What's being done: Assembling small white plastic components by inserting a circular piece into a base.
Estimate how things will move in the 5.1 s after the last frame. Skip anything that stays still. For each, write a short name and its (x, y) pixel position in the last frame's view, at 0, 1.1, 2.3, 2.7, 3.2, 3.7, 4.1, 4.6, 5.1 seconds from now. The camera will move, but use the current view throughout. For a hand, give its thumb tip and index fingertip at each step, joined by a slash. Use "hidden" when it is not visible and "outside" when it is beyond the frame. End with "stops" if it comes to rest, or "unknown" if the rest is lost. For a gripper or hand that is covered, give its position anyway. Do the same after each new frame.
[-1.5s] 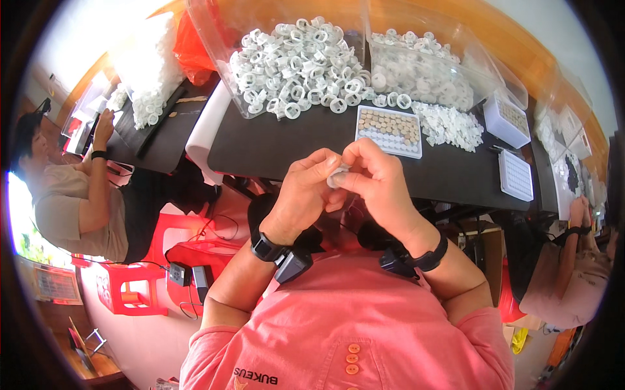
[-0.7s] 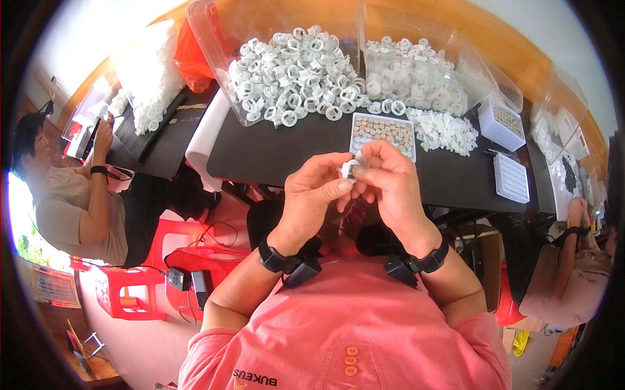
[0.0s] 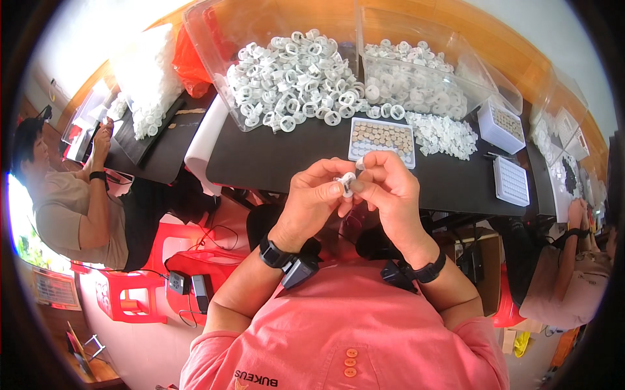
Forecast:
white round plastic base: (347, 183) (347, 165) (347, 160) (348, 164) (345, 164) (343, 163) (320, 148) (321, 157) (323, 157)
left hand: (340, 183)/(349, 168) (345, 174)/(348, 154) (346, 169)/(348, 150) (349, 174)/(351, 154) (349, 170)/(349, 152) (343, 170)/(347, 152) (329, 157)/(326, 142) (322, 157)/(319, 146) (323, 157)/(322, 149)
right hand: (356, 181)/(361, 167) (354, 173)/(356, 169) (354, 167)/(357, 164) (354, 168)/(356, 168) (350, 171)/(352, 170) (348, 170)/(350, 170) (359, 169)/(361, 165) (355, 171)/(359, 166) (355, 173)/(358, 168)

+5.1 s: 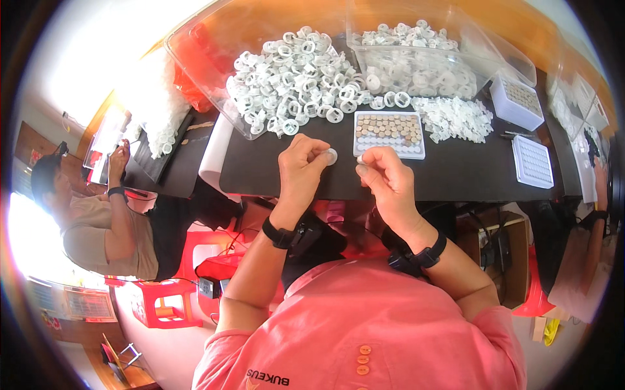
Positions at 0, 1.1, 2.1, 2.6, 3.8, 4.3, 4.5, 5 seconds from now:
white round plastic base: (330, 156) (326, 154) (306, 145) (310, 161) (353, 180) (534, 187) (524, 234) hidden
left hand: (330, 156)/(328, 148) (334, 159)/(329, 147) (297, 139)/(308, 138) (290, 152)/(317, 155) (341, 176)/(349, 172) (251, 162)/(263, 147) (240, 155)/(253, 144) (224, 166)/(238, 158)
right hand: (361, 171)/(364, 165) (360, 173)/(363, 166) (358, 174)/(361, 168) (359, 172)/(363, 166) (360, 183)/(360, 169) (534, 188)/(540, 186) (525, 236)/(528, 233) (504, 237)/(504, 232)

